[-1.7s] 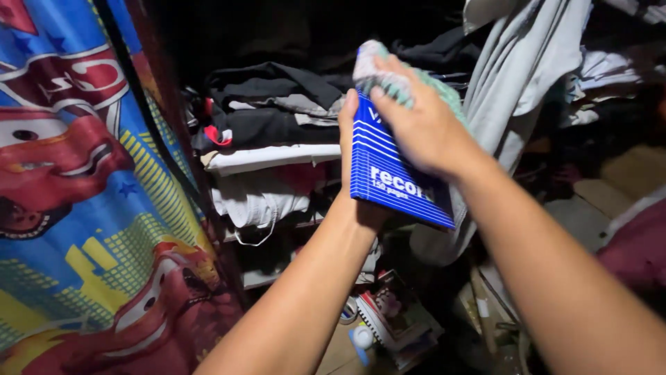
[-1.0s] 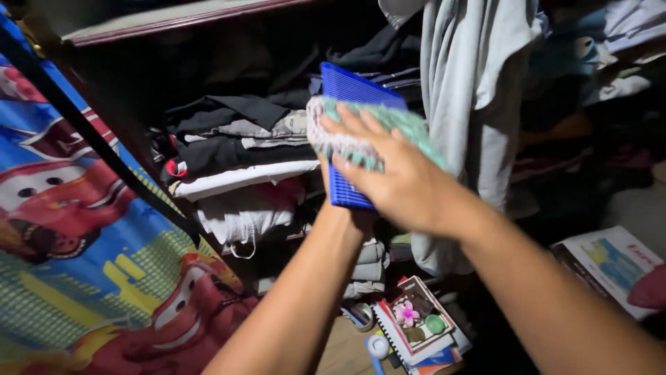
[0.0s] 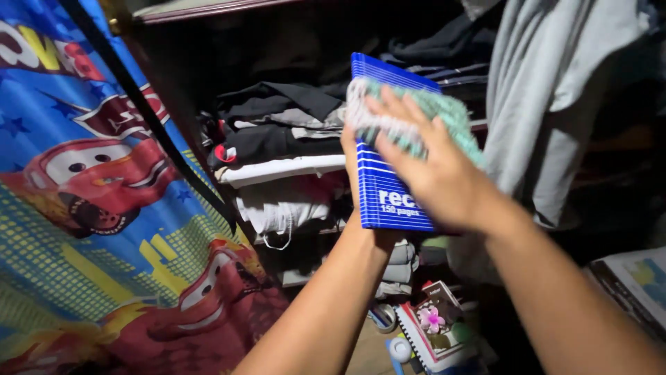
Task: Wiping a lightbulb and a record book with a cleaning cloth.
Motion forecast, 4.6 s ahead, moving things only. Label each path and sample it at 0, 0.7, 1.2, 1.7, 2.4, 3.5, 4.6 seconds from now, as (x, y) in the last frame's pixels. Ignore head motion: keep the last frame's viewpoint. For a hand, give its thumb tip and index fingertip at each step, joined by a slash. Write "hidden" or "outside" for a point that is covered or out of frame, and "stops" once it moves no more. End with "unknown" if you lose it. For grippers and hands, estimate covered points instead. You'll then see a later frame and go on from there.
blue record book: (400, 148) (322, 106) (342, 147) (388, 161) (377, 149) (349, 148) (346, 172)
green knitted cleaning cloth: (412, 123) (297, 143) (363, 122) (372, 122) (366, 108) (377, 148) (355, 145)
left hand: (347, 119)/(391, 98) (290, 113)/(320, 99) (290, 111)/(337, 90) (327, 121)/(378, 89) (319, 121)/(360, 91) (309, 125)/(349, 115) (286, 137)/(338, 108)
right hand: (381, 146)/(368, 106) (277, 180)/(262, 130) (343, 155)/(344, 113) (345, 153)/(334, 106) (346, 136)/(340, 97) (336, 164)/(348, 130) (310, 163)/(314, 118)

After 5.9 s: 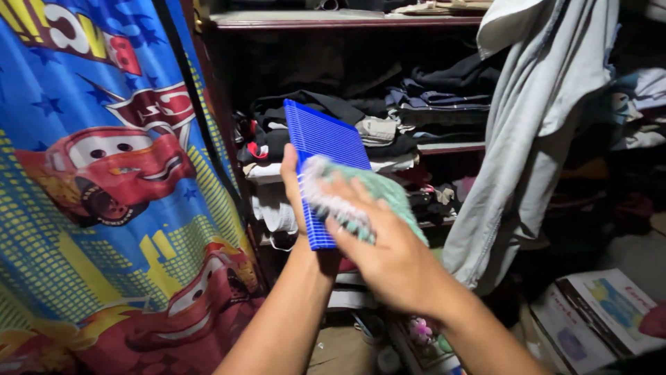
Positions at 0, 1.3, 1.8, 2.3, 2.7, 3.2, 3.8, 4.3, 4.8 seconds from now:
blue record book: (331, 172) (429, 233) (433, 189) (490, 241) (416, 196) (372, 215) (347, 198) (338, 149) (349, 151)
green knitted cleaning cloth: (362, 200) (441, 185) (505, 228) (503, 187) (462, 202) (372, 174) (353, 157) (330, 173) (373, 189)
left hand: (297, 134)/(351, 129) (382, 182)/(421, 162) (394, 156)/(433, 166) (442, 184)/(478, 168) (384, 161)/(426, 165) (331, 173)/(367, 157) (307, 161)/(351, 147) (313, 152)/(339, 132) (301, 117)/(357, 109)
right hand: (332, 229)/(328, 183) (422, 197)/(406, 169) (475, 253)/(459, 195) (486, 195)/(466, 168) (450, 226)/(435, 186) (364, 183)/(357, 162) (341, 170)/(339, 149) (300, 213)/(297, 163) (336, 230)/(345, 171)

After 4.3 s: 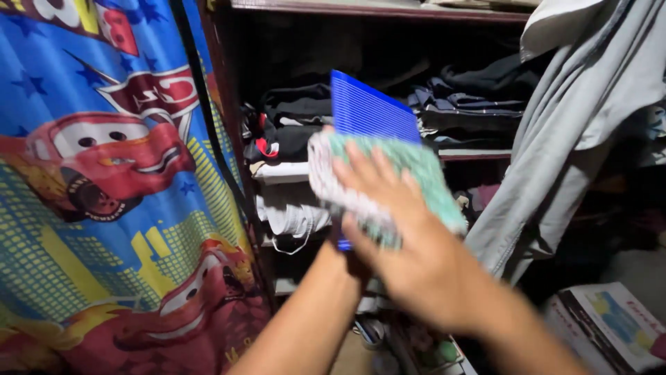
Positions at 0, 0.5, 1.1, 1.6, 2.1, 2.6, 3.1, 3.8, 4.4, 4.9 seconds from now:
blue record book: (377, 151) (395, 156) (421, 212) (418, 207) (411, 188) (386, 182) (381, 186) (367, 173) (388, 207) (410, 229)
green knitted cleaning cloth: (385, 187) (435, 210) (453, 153) (477, 150) (481, 174) (463, 252) (456, 269) (387, 228) (435, 176) (459, 187)
left hand: (348, 153)/(379, 132) (344, 113)/(409, 109) (404, 164)/(437, 175) (409, 179)/(435, 178) (401, 156)/(391, 145) (362, 158)/(325, 142) (315, 153)/(387, 148) (326, 163)/(364, 155) (356, 163)/(413, 160) (367, 179)/(426, 175)
right hand: (348, 234)/(342, 171) (388, 256)/(399, 184) (456, 135)/(409, 143) (478, 113)/(448, 130) (477, 141)/(442, 134) (466, 223)/(440, 198) (450, 248)/(437, 218) (344, 252)/(342, 196) (408, 181)/(410, 149) (429, 201)/(435, 162)

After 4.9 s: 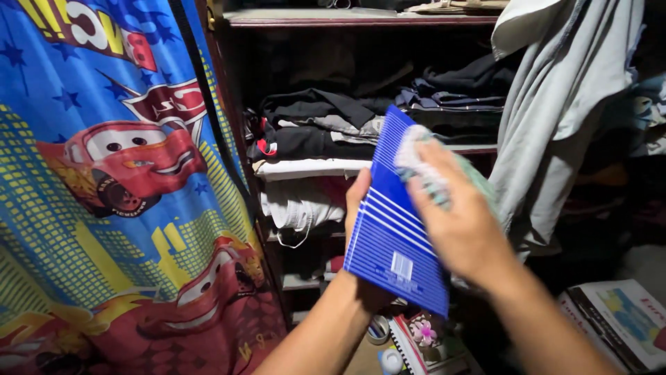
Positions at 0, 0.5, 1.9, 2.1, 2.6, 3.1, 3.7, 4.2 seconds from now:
blue record book: (401, 214) (382, 215) (397, 339) (406, 360) outside (370, 365) (340, 369) (339, 371)
green knitted cleaning cloth: (442, 172) (479, 254) outside outside outside outside outside outside
left hand: (359, 169)/(413, 163) (366, 194)/(413, 202) (342, 322)/(350, 321) (358, 341)/(368, 349) outside (347, 374)/(340, 358) outside/(331, 370) outside/(326, 374)
right hand: (414, 185)/(420, 151) (486, 187)/(475, 171) (413, 338)/(411, 342) (420, 356)/(426, 364) (433, 374)/outside outside/(410, 367) outside outside/(371, 371)

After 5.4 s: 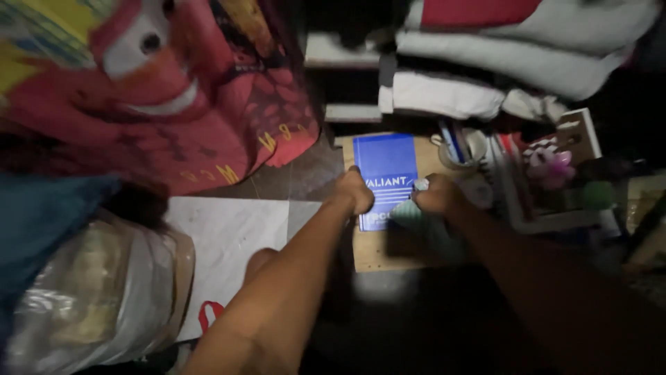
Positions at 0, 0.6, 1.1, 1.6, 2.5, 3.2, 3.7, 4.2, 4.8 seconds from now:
blue record book: (386, 181) (430, 306) (430, 306) (430, 306) hidden hidden hidden hidden hidden
green knitted cleaning cloth: (421, 221) (495, 225) hidden hidden hidden hidden hidden hidden hidden
left hand: (361, 196)/(355, 179) (446, 184)/(437, 127) unknown
right hand: (414, 194)/(423, 189) (495, 173)/(483, 160) unknown

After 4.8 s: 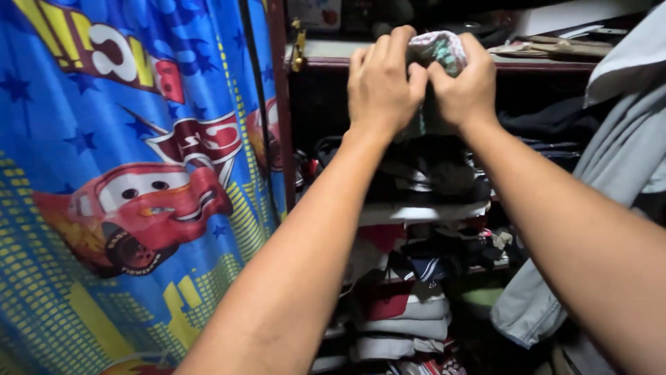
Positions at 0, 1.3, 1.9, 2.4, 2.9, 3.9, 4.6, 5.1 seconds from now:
green knitted cleaning cloth: (432, 73) (418, 129) (394, 86) (390, 88) (371, 85) (427, 127) (377, 172) (426, 196)
slim dark pen: hidden hidden hidden hidden outside (417, 61) (360, 123) hidden
left hand: (417, 66)/(410, 33) outside (525, 23)/(526, 8) (526, 19)/(523, 2) outside (377, 93)/(373, 70) (360, 165)/(365, 148) (431, 224)/(429, 204)
right hand: (432, 62)/(444, 54) (417, 95)/(428, 58) (424, 78)/(415, 56) (411, 95)/(413, 56) (402, 114)/(407, 73) (461, 75)/(431, 71) (394, 152)/(371, 139) (435, 163)/(423, 165)

